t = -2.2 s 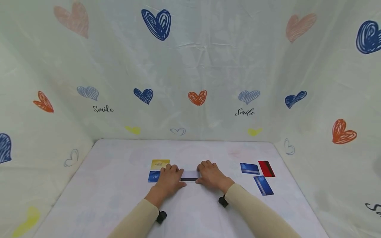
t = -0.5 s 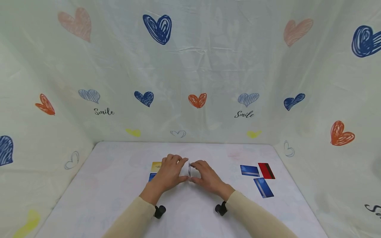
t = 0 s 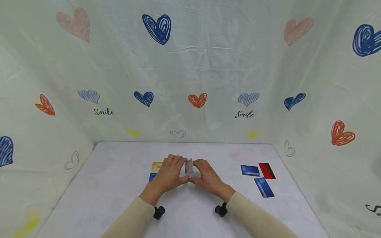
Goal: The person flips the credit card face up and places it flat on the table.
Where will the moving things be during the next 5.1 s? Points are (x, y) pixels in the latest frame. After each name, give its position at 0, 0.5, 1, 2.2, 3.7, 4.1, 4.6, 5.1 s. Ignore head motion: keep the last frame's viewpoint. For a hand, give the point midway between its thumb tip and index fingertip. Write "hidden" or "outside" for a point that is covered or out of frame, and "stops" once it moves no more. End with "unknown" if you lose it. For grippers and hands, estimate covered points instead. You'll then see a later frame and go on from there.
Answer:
silver credit card: (189, 168) (188, 170) (190, 173) (190, 176) (182, 167) stops
left hand: (186, 171) (181, 172) (181, 175) (182, 179) (184, 185) unknown
right hand: (188, 173) (192, 173) (195, 175) (195, 178) (187, 179) unknown

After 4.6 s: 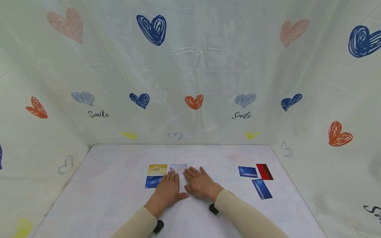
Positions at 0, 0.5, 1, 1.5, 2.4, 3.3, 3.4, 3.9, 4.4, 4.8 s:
blue credit card: (248, 172) (248, 172) (248, 172) (247, 172) (214, 179) (187, 188) stops
left hand: (180, 187) (180, 187) (180, 187) (180, 187) (187, 190) (185, 203) (183, 199) (181, 191) stops
right hand: (182, 181) (191, 181) (225, 179) (248, 180) (214, 190) (197, 191) (196, 190) (191, 190) stops

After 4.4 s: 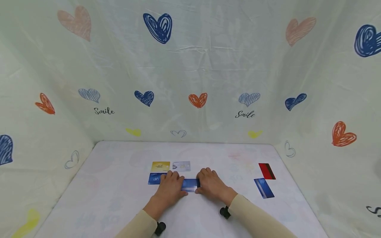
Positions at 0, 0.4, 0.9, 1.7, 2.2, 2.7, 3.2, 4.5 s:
blue credit card: (190, 185) (190, 185) (190, 181) (190, 179) (186, 177) (188, 182) stops
left hand: (183, 189) (182, 187) (185, 182) (188, 181) (183, 180) (181, 184) (180, 183) (183, 190)
right hand: (195, 188) (195, 187) (194, 185) (189, 184) (190, 181) (192, 183) (195, 183) (193, 187)

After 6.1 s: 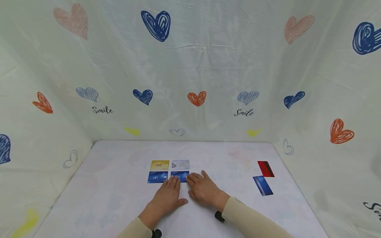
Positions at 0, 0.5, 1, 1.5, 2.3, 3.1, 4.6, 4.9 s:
red credit card: (266, 169) (266, 169) (266, 169) (266, 169) (254, 162) (214, 174) (198, 189) (198, 190)
right hand: (186, 188) (186, 188) (191, 186) (225, 174) (244, 168) (209, 189) (202, 192) (202, 193)

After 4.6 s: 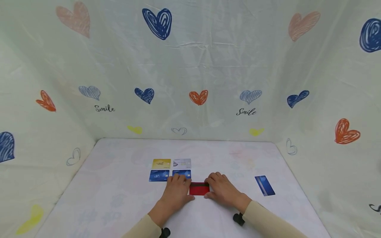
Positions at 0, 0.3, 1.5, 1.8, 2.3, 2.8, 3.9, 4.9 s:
red credit card: (199, 188) (200, 189) (198, 186) (198, 182) (197, 177) (200, 176) (202, 178) (207, 180)
left hand: (191, 192) (191, 192) (190, 187) (192, 182) (194, 179) (197, 180) (192, 180) (198, 182)
right hand: (203, 192) (203, 193) (202, 189) (201, 185) (197, 182) (195, 182) (204, 180) (211, 182)

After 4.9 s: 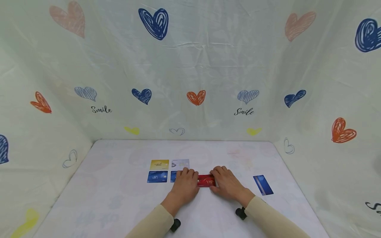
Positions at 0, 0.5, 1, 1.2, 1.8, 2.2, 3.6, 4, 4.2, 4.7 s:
red credit card: (205, 180) (204, 180) (202, 174) (202, 171) (199, 164) stops
blue credit card: (263, 185) (263, 185) (263, 185) (263, 185) (263, 185) (263, 185) (260, 179) (239, 175) (226, 175) (206, 186)
left hand: (196, 183) (202, 194) (203, 191) (203, 187) (202, 181) (201, 181) (202, 181) (202, 182) (201, 186) (195, 194)
right hand: (209, 182) (207, 191) (205, 187) (204, 183) (201, 175) (201, 174) (248, 185) (229, 184) (217, 186) (199, 202)

